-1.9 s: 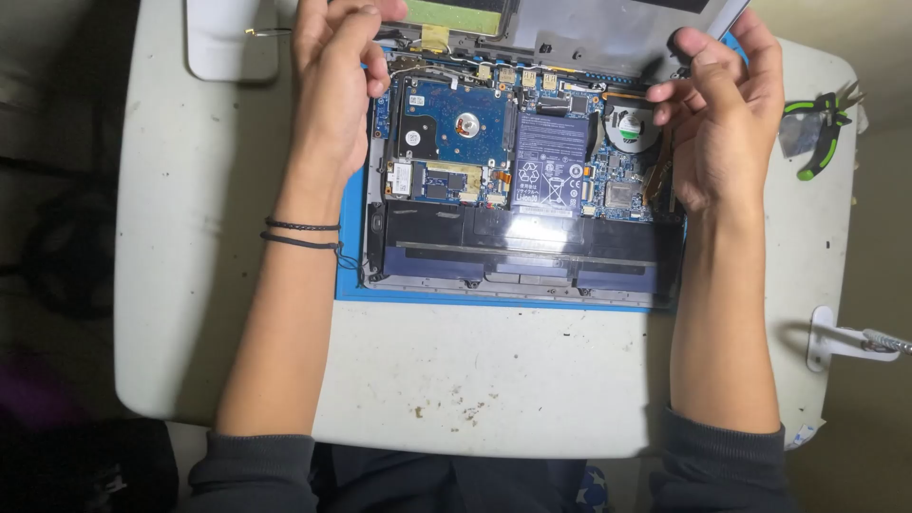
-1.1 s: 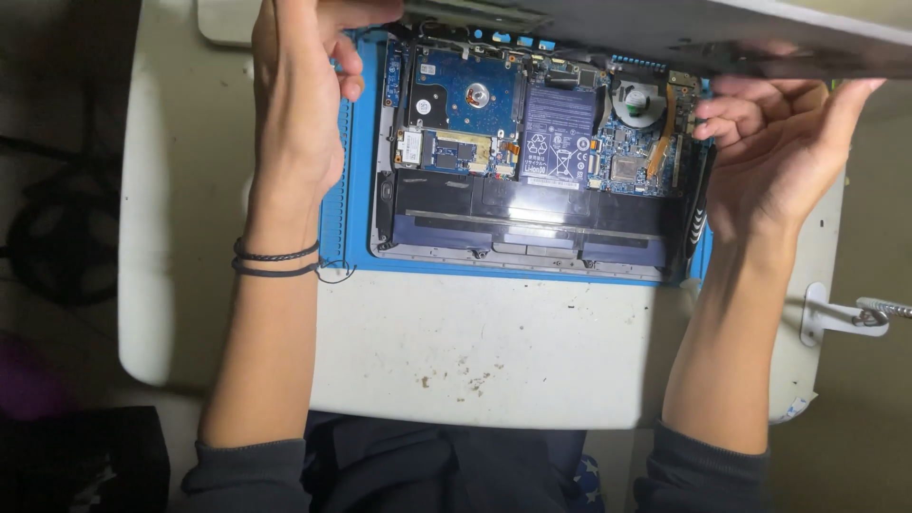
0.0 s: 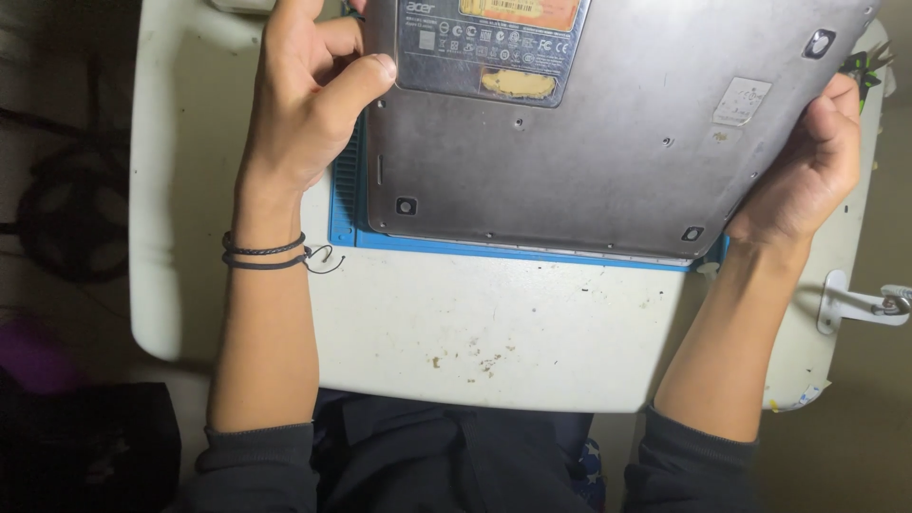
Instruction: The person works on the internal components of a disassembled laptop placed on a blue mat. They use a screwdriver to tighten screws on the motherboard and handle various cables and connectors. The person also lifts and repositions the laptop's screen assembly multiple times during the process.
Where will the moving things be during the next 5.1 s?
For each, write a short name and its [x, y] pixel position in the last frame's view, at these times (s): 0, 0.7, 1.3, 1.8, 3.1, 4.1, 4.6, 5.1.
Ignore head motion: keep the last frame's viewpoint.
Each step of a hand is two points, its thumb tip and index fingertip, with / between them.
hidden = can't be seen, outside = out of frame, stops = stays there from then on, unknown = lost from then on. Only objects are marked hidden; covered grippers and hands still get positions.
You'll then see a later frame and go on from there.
gray laptop bottom cover: [591, 103] [605, 136] [612, 160] [616, 187] [621, 268] [610, 282] [613, 288] [614, 290]
left hand: [383, 63]/[370, 24] [330, 10]/[333, 78] [310, 49]/[300, 96] [319, 76]/[309, 105] [351, 125]/[389, 142] [427, 163]/[460, 148] [423, 183]/[448, 162] [422, 193]/[442, 175]
right hand: [821, 107]/[808, 108] [846, 147]/[836, 178] [905, 168]/[868, 162] [894, 214]/[899, 184] outside/[810, 260] [779, 272]/[733, 260] [765, 275]/[718, 265] [758, 270]/[711, 260]

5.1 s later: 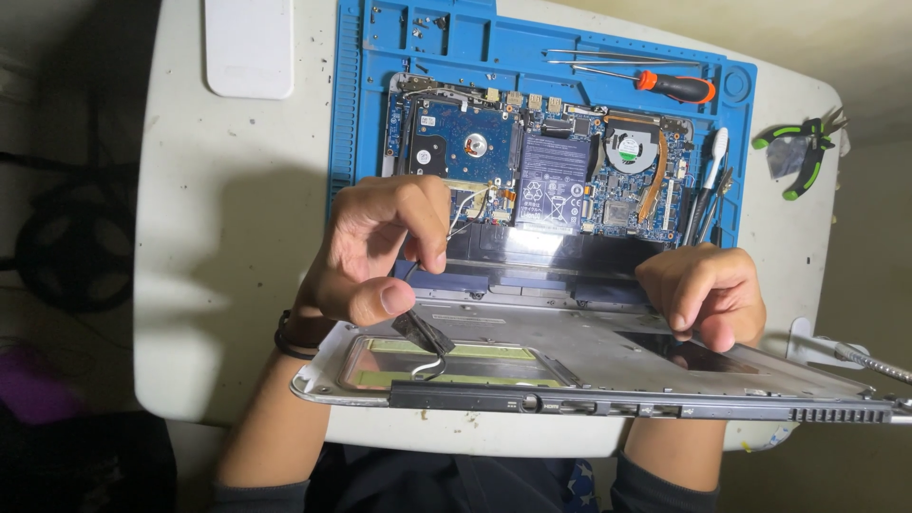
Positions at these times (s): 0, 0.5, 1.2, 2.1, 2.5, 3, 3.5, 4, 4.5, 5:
gray laptop bottom cover: [587, 365] [587, 364] [587, 367] [587, 286] [554, 212] [571, 194] [618, 132] [625, 125] [637, 119] [615, 112]
left hand: [410, 292]/[430, 267] [412, 291]/[428, 266] [411, 290]/[426, 268] [403, 190]/[419, 173] [390, 77]/[397, 75] [389, 71]/[351, 91] [367, 41]/[374, 41] [361, 49]/[381, 40] [390, 45]/[401, 45] [374, 22]/[336, 84]
right hand: [719, 340]/[680, 324] [715, 339]/[679, 323] [709, 337]/[677, 320] [854, 215]/[771, 237] [797, 178]/[755, 126] [743, 119]/[733, 130] [744, 127]/[727, 88] [765, 120]/[735, 89] [763, 97]/[753, 110] [785, 89]/[756, 107]

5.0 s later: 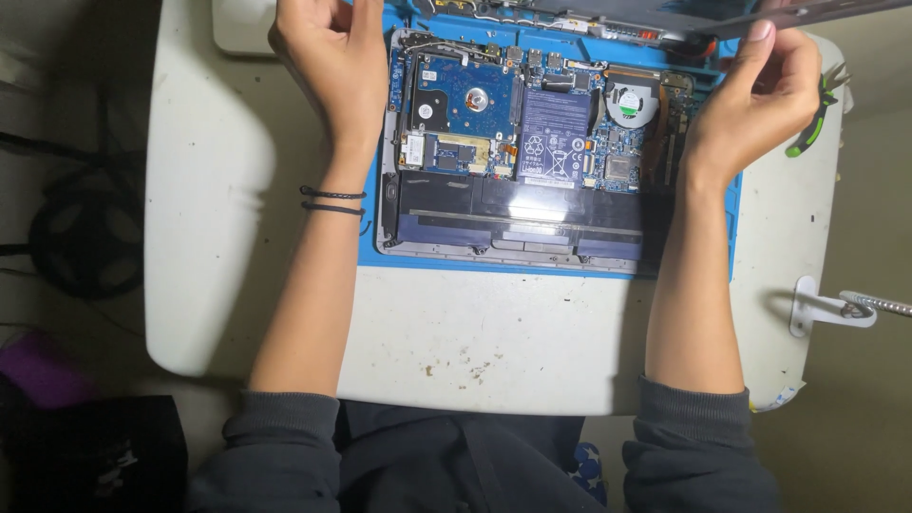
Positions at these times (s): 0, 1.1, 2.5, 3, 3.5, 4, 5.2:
gray laptop bottom cover: [598, 11] [578, 13] [585, 53] stops
white and black toothbrush: [706, 142] [706, 142] [706, 142] [708, 154] [719, 157] [692, 158] [692, 158]
left hand: outside/[335, 31] outside [432, 98]/[447, 84] [431, 96]/[443, 86] [429, 97]/[449, 89] [441, 109]/[458, 105] [410, 91]/[432, 71]
right hand: [776, 27]/[748, 51] outside/[753, 2] [701, 187]/[706, 189] [709, 183]/[707, 187] [718, 181]/[716, 183] [700, 186]/[705, 197] [730, 193]/[730, 184]

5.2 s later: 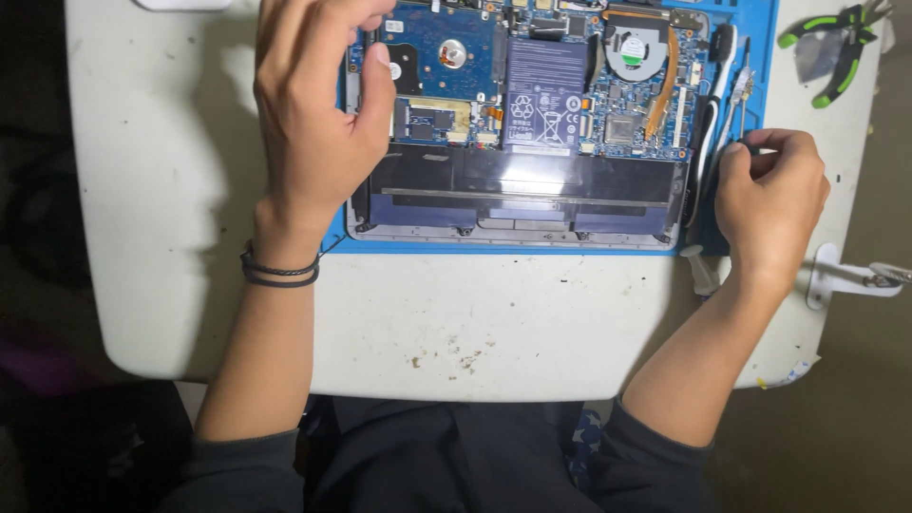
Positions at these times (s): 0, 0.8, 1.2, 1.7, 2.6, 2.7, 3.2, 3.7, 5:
thin black screwdriver with taped shaft: [731, 114] [767, 112] [789, 104] [540, 138] [528, 111] [525, 113] [489, 103] [450, 114] hidden
left hand: [363, 47]/[387, 20] [400, 66]/[420, 30] [407, 69]/[423, 38] [451, 93]/[448, 109] [415, 89]/[433, 84] [417, 89]/[436, 82] [416, 96]/[435, 78] [447, 111]/[425, 96] [471, 150]/[431, 77]
right hand: [748, 155]/[748, 145] [737, 148]/[752, 157] [752, 125]/[782, 142] [574, 150]/[568, 133] [658, 60]/[622, 81] [649, 60]/[620, 78] [525, 71]/[630, 75] [575, 47]/[556, 72] unknown

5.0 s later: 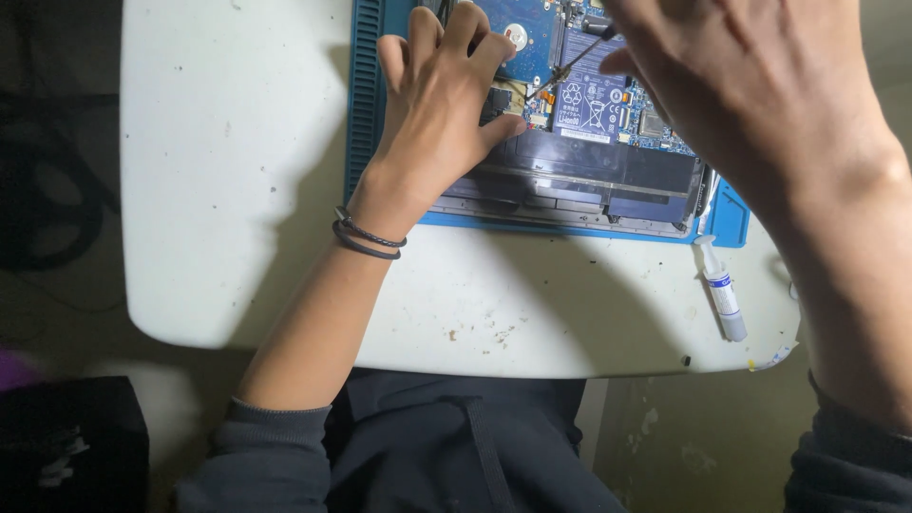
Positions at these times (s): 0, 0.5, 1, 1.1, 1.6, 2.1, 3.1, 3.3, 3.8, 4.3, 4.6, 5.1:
thin black screwdriver with taped shaft: hidden [591, 52] [605, 52] [607, 52] [621, 57] [662, 54] [710, 27] [709, 32] [723, 37] [721, 40] [716, 55] [647, 99]
left hand: [524, 128]/[504, 52] [527, 129]/[507, 46] [527, 126]/[503, 52] [524, 125]/[506, 53] [525, 126]/[509, 56] [528, 110]/[517, 61] [544, 30]/[552, 13] [547, 39]/[556, 19] [545, 31]/[561, 26] [551, 33]/[558, 31] [539, 56]/[539, 19] [521, 113]/[524, 81]

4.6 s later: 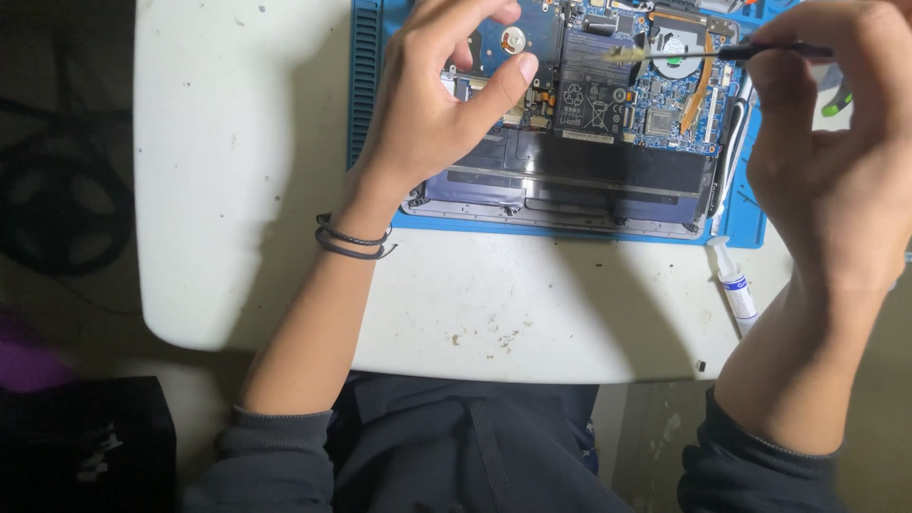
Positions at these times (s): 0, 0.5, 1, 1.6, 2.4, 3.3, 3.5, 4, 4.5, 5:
thin black screwdriver with taped shaft: [705, 54] [636, 101] [603, 107] [574, 108] [572, 102] [618, 92] [620, 95] [649, 89] [668, 98] [661, 109]
left hand: [521, 62]/[520, 26] [514, 118]/[514, 86] [504, 119]/[509, 103] [524, 141]/[481, 99] [510, 133]/[483, 113] [395, 75]/[413, 46] [395, 78]/[416, 45] [433, 75]/[454, 60] [525, 114]/[527, 125] [534, 107]/[531, 115]
right hand: [787, 54]/[768, 44] [689, 61]/[678, 80] [661, 47]/[641, 93] [670, 42]/[654, 118] [583, 88]/[651, 89] [642, 87]/[673, 48] [648, 83]/[674, 77] [696, 83]/[719, 77] [700, 80]/[731, 94] [696, 91]/[706, 118]

